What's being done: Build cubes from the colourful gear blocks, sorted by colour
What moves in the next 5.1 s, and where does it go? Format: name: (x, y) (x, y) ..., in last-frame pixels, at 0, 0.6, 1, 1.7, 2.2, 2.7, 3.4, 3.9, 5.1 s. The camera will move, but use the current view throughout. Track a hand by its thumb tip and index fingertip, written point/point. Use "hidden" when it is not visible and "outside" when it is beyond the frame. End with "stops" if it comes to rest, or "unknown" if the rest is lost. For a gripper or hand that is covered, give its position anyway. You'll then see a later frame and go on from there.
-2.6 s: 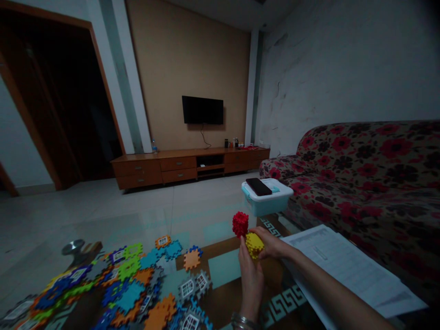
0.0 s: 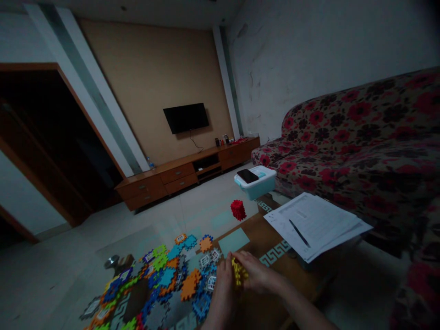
stack of yellow gear blocks: (238, 272) (238, 277) (238, 277) (233, 283) (230, 296) (231, 300) (231, 301) (215, 329) (235, 301)
left hand: (236, 291)/(231, 255) (233, 292)/(234, 271) (236, 300)/(233, 275) (222, 307)/(225, 278) outside/(215, 305) outside/(218, 304) outside/(212, 300) outside/(204, 311) (210, 315)/(207, 282)
right hand: (243, 289)/(229, 259) (251, 295)/(236, 264) (247, 295)/(232, 269) (247, 278)/(232, 262) (241, 320)/(223, 289) (244, 315)/(225, 288) (240, 289)/(229, 289) outside (253, 301)/(235, 283)

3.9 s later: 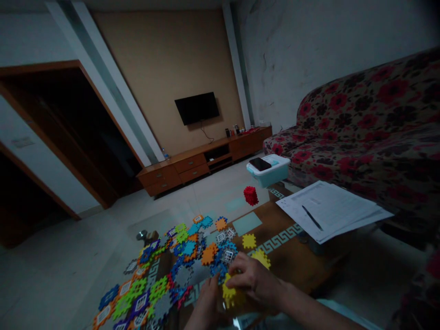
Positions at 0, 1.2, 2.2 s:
stack of yellow gear blocks: (232, 287) (249, 268) (245, 265)
left hand: (223, 327)/(221, 274) (227, 276)/(224, 252) (225, 296)/(226, 254)
right hand: (232, 286)/(226, 290) (264, 269)/(248, 254) (258, 271)/(245, 246)

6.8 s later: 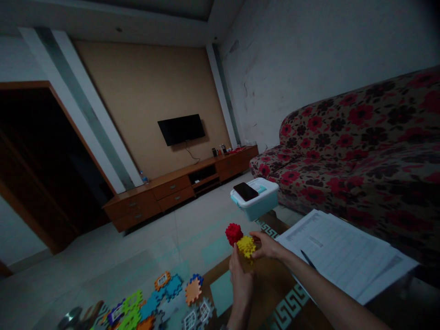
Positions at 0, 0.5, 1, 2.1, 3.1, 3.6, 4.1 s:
stack of yellow gear blocks: (246, 247) (246, 247) (246, 248) (246, 247) (249, 260) stops
left hand: (251, 275)/(235, 246) (254, 279)/(238, 250) (258, 290)/(241, 257) (251, 276)/(234, 248) outside outside unknown
right hand: (253, 260)/(246, 235) (252, 260)/(245, 236) (259, 265)/(249, 240) (250, 261)/(243, 235) outside outside outside

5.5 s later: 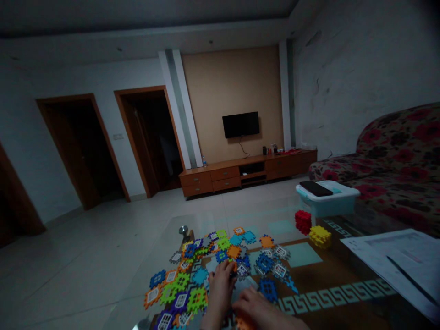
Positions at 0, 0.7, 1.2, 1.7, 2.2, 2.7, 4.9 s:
orange gear block stack: (243, 322) outside (259, 327) (264, 328) (264, 327) outside (254, 325)
orange gear block: (267, 242) (267, 242) (267, 242) (264, 241) (263, 252) hidden hidden
orange gear block: (232, 272) (234, 299) hidden hidden hidden hidden hidden
left hand: (231, 278)/(235, 264) (222, 303)/(229, 286) unknown
right hand: outside/(233, 319) outside/(243, 318) (271, 256)/(262, 248) (267, 244)/(263, 244) (262, 251)/(259, 252) (255, 310)/(249, 309) (264, 313)/(253, 299)

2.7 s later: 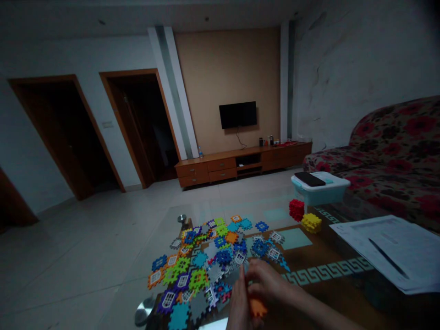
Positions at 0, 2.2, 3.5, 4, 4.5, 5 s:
orange gear block stack: (257, 307) (250, 300) hidden (255, 300) stops
orange gear block: hidden hidden (197, 251) (200, 253) (200, 249) (251, 242)
right hand: (251, 288)/(246, 287) (259, 290)/(249, 278) unknown

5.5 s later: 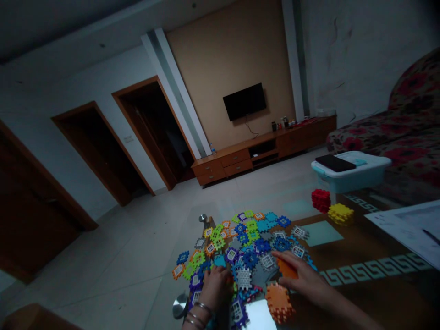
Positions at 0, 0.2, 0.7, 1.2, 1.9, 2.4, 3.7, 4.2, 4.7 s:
orange gear block stack: (279, 302) (275, 299) (273, 306) (273, 309) (276, 300) (284, 295) hidden (311, 284) hidden
orange gear block: hidden hidden (227, 282) (229, 277) (225, 266) hidden hidden hidden hidden
left hand: (229, 287)/(233, 280) (238, 300)/(235, 277) outside/(231, 300) (230, 285)/(233, 272) (225, 274)/(227, 261) (285, 307)/(283, 273) (283, 297)/(274, 266) (320, 286)/(313, 260) (374, 232)/(358, 219)
right hand: (278, 280)/(269, 255) (275, 309)/(263, 273) outside/(260, 291) (285, 326)/(259, 290) outside/(264, 279) (312, 309)/(285, 263) unknown

